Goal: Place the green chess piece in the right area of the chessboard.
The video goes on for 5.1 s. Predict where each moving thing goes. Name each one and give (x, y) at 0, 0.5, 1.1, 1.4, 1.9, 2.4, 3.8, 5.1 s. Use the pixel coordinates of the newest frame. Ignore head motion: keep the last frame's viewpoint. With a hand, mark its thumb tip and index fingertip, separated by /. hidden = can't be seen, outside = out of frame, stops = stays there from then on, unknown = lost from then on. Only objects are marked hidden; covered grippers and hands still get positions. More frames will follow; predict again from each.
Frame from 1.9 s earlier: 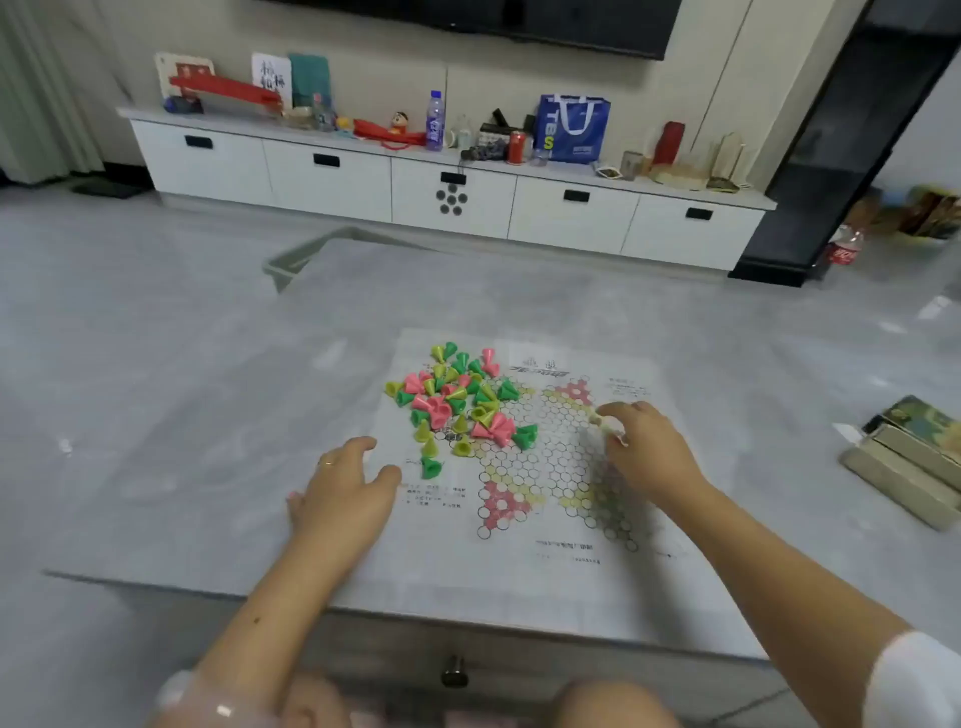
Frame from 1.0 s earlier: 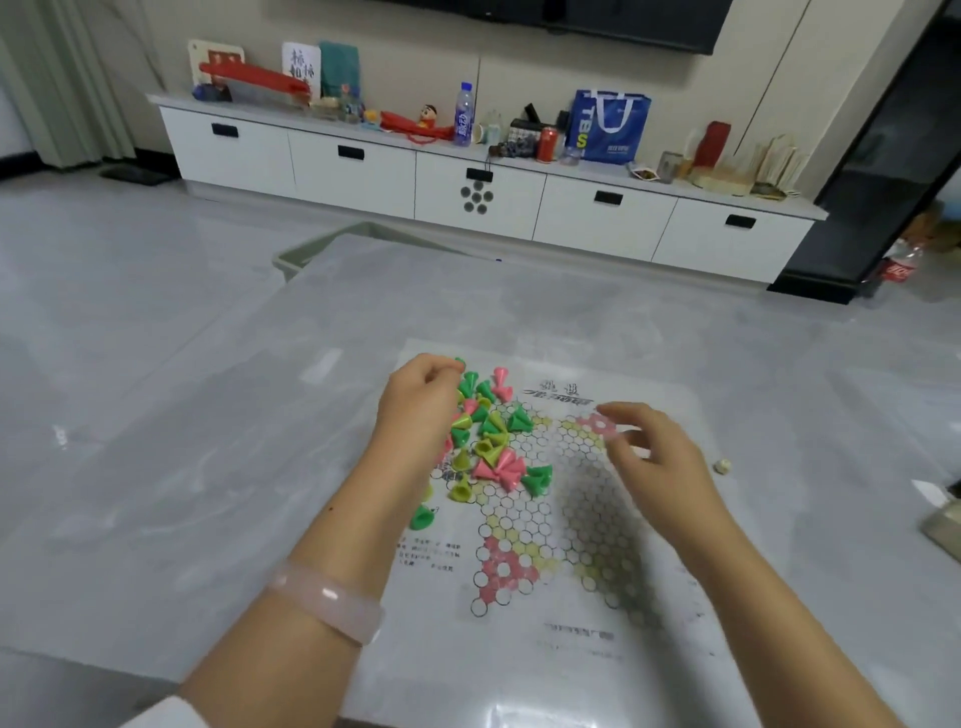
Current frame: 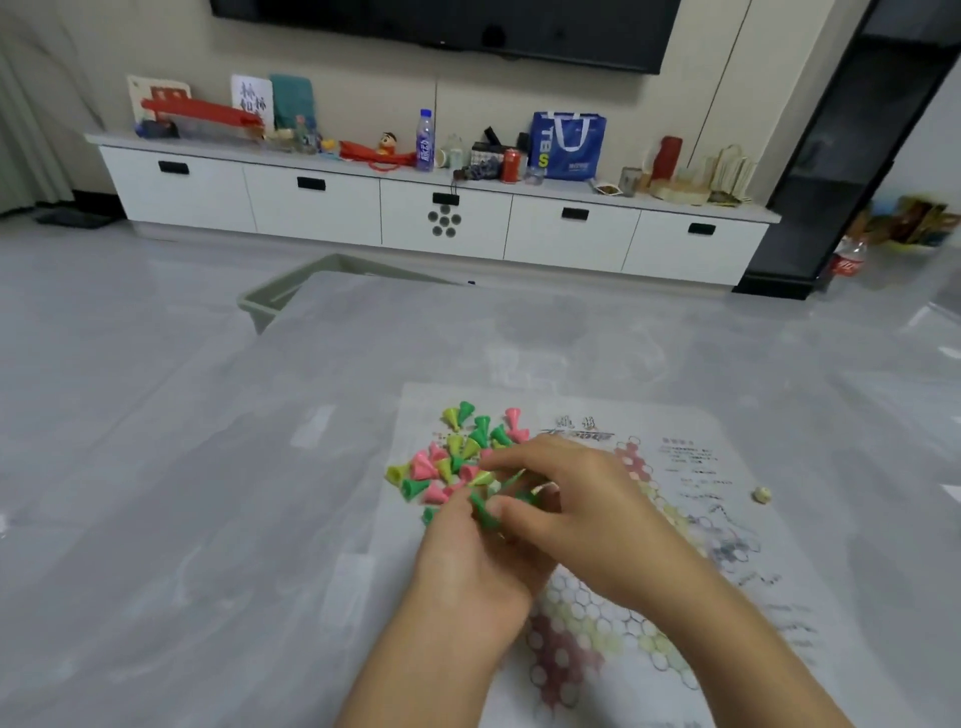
green cone chess piece: hidden (544, 467) (566, 505) (604, 524) (686, 549) (779, 585) (766, 725) (767, 724)
green cone chess piece: hidden hidden hidden hidden hidden (612, 565) (652, 630) (744, 674)
green cone chess piece: hidden (399, 488) (547, 523) (582, 557) (632, 593) (605, 582) (636, 666) (636, 597)
green cone chess piece: (483, 510) (420, 499) (567, 534) (602, 551) (645, 610) (632, 597) (628, 692) (639, 634)
left hand: (505, 473)/(538, 451) (418, 456)/(441, 445) (547, 470)/(587, 474) (602, 507)/(634, 496) (663, 537)/(688, 559) (650, 534)/(667, 545) (652, 579)/(658, 630) (638, 569)/(652, 600)
right hand: (480, 491)/(459, 456) (537, 467)/(520, 447) (572, 491)/(539, 473) (625, 529)/(592, 510) (678, 548)/(663, 519) (766, 592)/(767, 589) (768, 698)/(760, 679) (751, 676)/(734, 664)

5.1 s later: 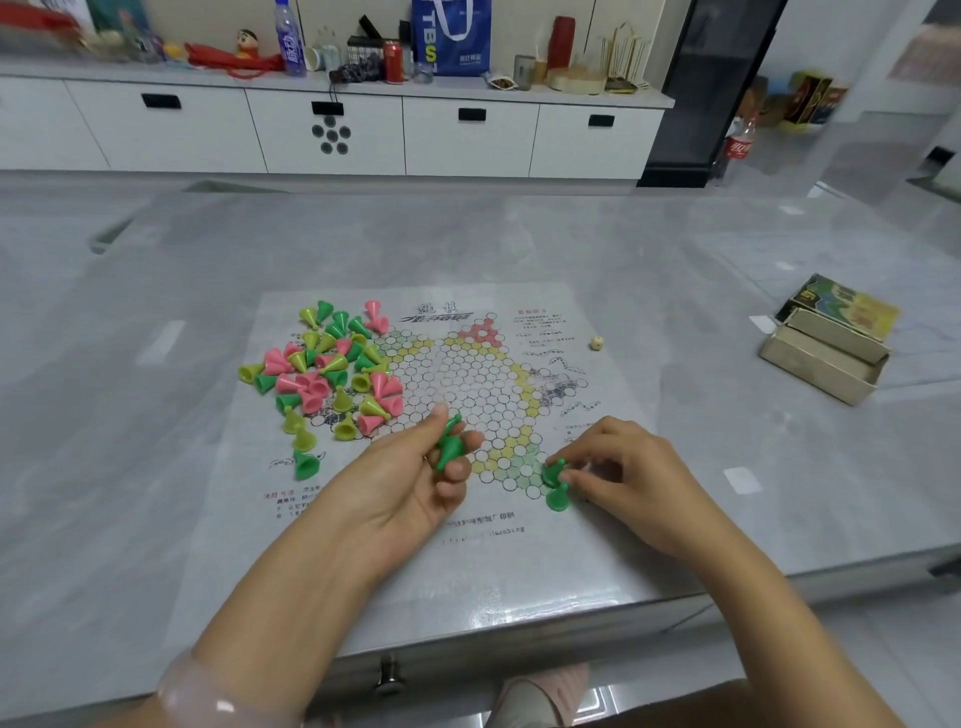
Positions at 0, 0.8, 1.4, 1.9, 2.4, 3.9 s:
green cone chess piece: (451, 426) (489, 453) (497, 452) (532, 490) (531, 490) hidden
green cone chess piece: (449, 452) (467, 489) (468, 491) (420, 449) (410, 446) (212, 431)
left hand: (453, 405)/(462, 425) (494, 421)/(500, 457) (489, 423)/(508, 455) (422, 437)/(435, 412) (418, 417)/(428, 404) (218, 392)/(231, 372)
right hand: (557, 473)/(543, 466) (513, 429)/(503, 422) (508, 432)/(502, 442) (532, 474)/(525, 475) (536, 469)/(524, 470) (345, 369)/(338, 344)

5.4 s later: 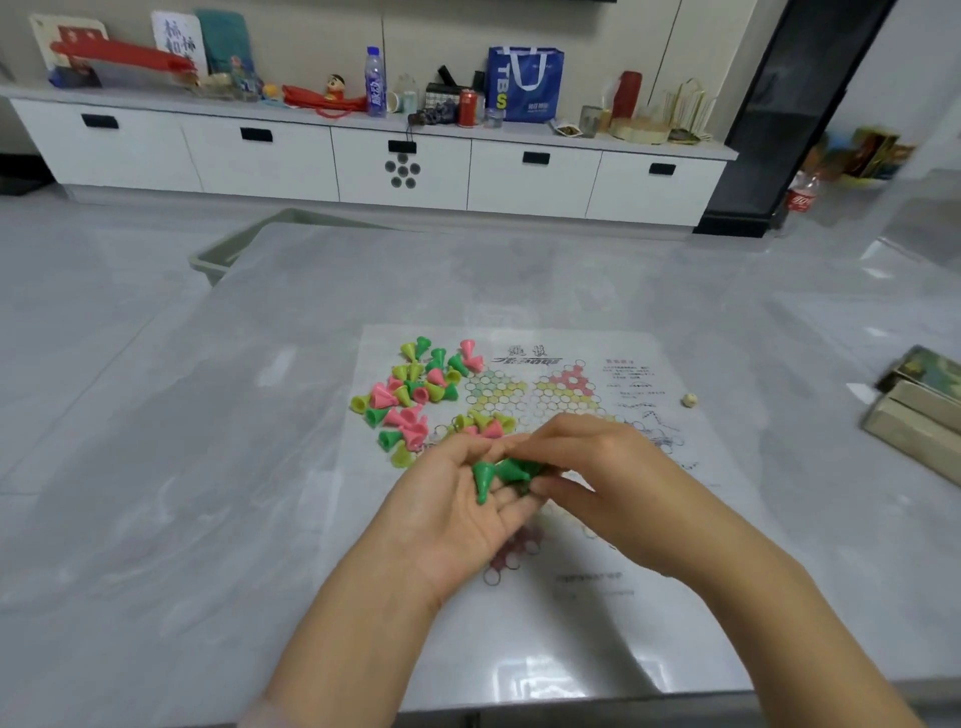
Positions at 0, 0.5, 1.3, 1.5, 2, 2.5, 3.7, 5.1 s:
green cone chess piece: (482, 480) (529, 482) (498, 486) (500, 488) (531, 506) (539, 520) (512, 498) (321, 461)
green cone chess piece: (529, 468) (655, 429) (651, 509) stops
green cone chess piece: (508, 471) (568, 454) (528, 434) (529, 434) (579, 461) (593, 477) (639, 529) (623, 526)
left hand: (512, 441)/(541, 428) (568, 455)/(581, 451) (515, 412)/(540, 442) (515, 410)/(538, 443) (568, 454)/(572, 465) (579, 465)/(592, 476) (533, 460)/(545, 451) (332, 415)/(342, 399)
right hand: (524, 472)/(492, 442) (647, 443)/(646, 437) (650, 511)/(643, 500) (648, 515)/(635, 500) (666, 444)/(646, 433) (599, 458)/(585, 460) (625, 503)/(614, 497) (447, 368)/(419, 353)

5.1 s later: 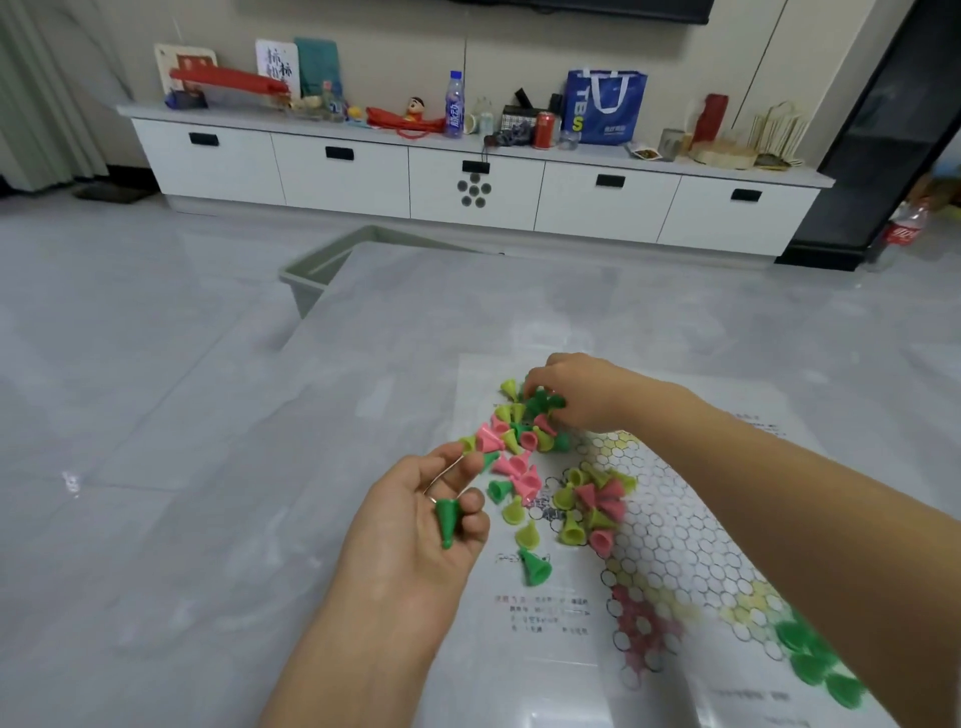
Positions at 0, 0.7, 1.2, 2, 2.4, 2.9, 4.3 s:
green cone chess piece: (447, 519) (451, 517) (455, 516) (536, 524) (496, 513) (561, 544) (701, 623)
green cone chess piece: hidden hidden hidden hidden (564, 439) (648, 448) (754, 569)
green cone chess piece: (544, 401) (539, 392) (557, 383) (521, 496) (499, 480) (573, 509) (724, 603)
green cone chess piece: hidden hidden hidden hidden (475, 492) hidden (689, 563)
left hand: (459, 467)/(472, 451) (462, 462)/(475, 449) (463, 460)/(477, 447) (531, 442)/(567, 435) (510, 449)/(522, 440) (583, 474)/(603, 472) (738, 548)/(752, 579)
right hand: (553, 410)/(520, 390) (537, 408)/(526, 406) (559, 382)/(550, 380) (508, 471)/(498, 457) (558, 434)/(551, 425) (645, 443)/(645, 451) (781, 560)/(759, 556)

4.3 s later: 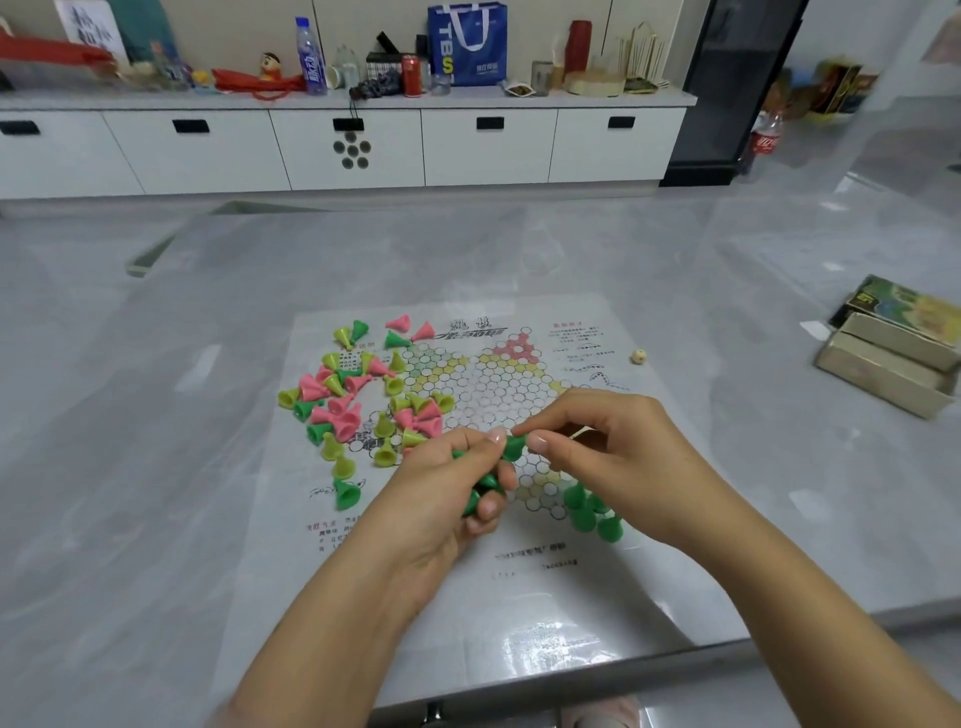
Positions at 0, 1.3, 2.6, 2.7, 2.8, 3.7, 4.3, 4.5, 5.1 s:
green cone chess piece: (470, 503) (439, 482) (469, 499) (469, 503) (466, 507) (443, 492) (421, 504) (424, 496) (289, 463)
green cone chess piece: (514, 447) (558, 510) stops
green cone chess piece: (490, 482) (450, 453) (505, 469) (508, 469) (519, 452) (597, 440) (581, 457) stops
green cone chess piece: (459, 455) (426, 459) (465, 472) (468, 471) (469, 472) (446, 465) (440, 439) (459, 437) (280, 407)
left hand: (504, 433)/(509, 456) (454, 419)/(468, 411) (503, 437)/(525, 435) (505, 437)/(526, 439) (505, 440)/(525, 440) (463, 443)/(481, 427) (450, 407)/(440, 450) (465, 427)/(456, 433) (290, 405)/(305, 386)
right hand: (522, 433)/(507, 435) (555, 437)/(533, 445) (518, 484)/(492, 464) (517, 476)/(503, 465) (525, 459)/(522, 455) (599, 443)/(593, 436) (583, 452)/(567, 444) (592, 453)/(574, 431) (430, 345)/(408, 331)

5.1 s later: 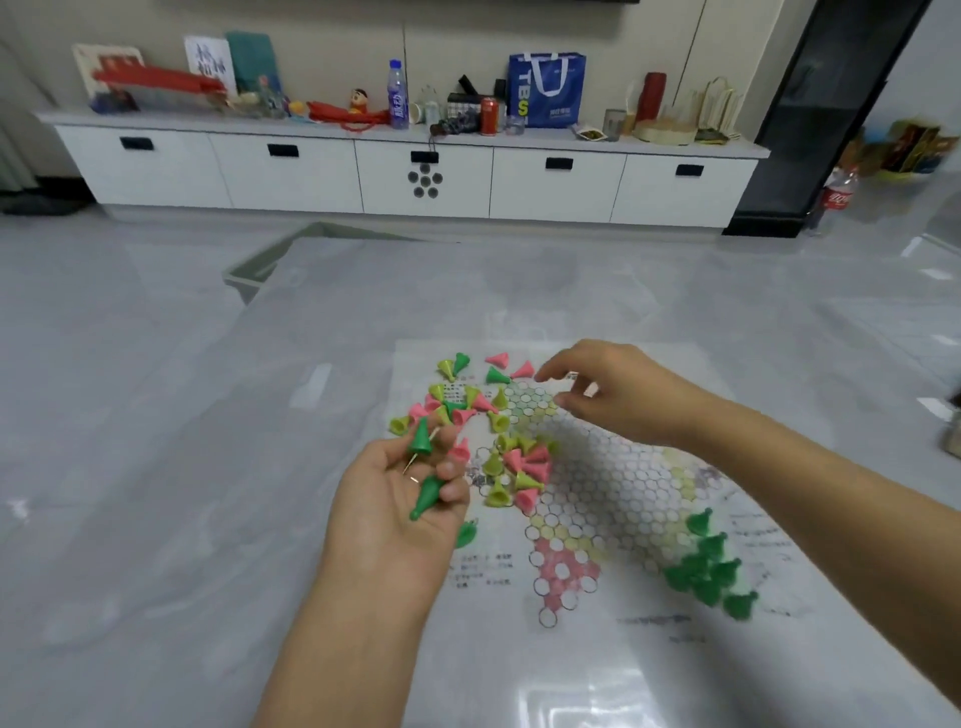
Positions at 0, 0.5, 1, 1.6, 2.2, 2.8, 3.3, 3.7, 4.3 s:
green cone chess piece: (426, 495) (385, 477) (443, 485) (548, 543) (557, 549) (566, 555) (562, 555) (590, 582) (596, 577)
green cone chess piece: (420, 438) (366, 432) (451, 464) (523, 492) (595, 520) (563, 526) (592, 536) (619, 546) (610, 544)
green cone chess piece: (459, 362) (467, 360) (433, 405) (671, 440) (671, 512) (691, 531) (693, 535) hidden hidden
green cone chess piece: (497, 375) (484, 398) (461, 436) hidden hidden (577, 520) (576, 517) (628, 509) (626, 503)
left hand: (429, 437)/(446, 420) (379, 419)/(398, 399) (437, 421)/(478, 399) (574, 478)/(611, 490) (654, 502)/(663, 514) (583, 515)/(596, 491) (586, 482)/(594, 485) (649, 477)/(672, 519) (634, 480)/(655, 511)
right hand: (550, 388)/(526, 372) (479, 358)/(461, 354) (428, 410)/(414, 404) (667, 443)/(662, 431) (679, 495)/(667, 498) (683, 505)/(673, 506) (686, 509)/(669, 508) (663, 508)/(641, 501) (647, 491)/(640, 493)

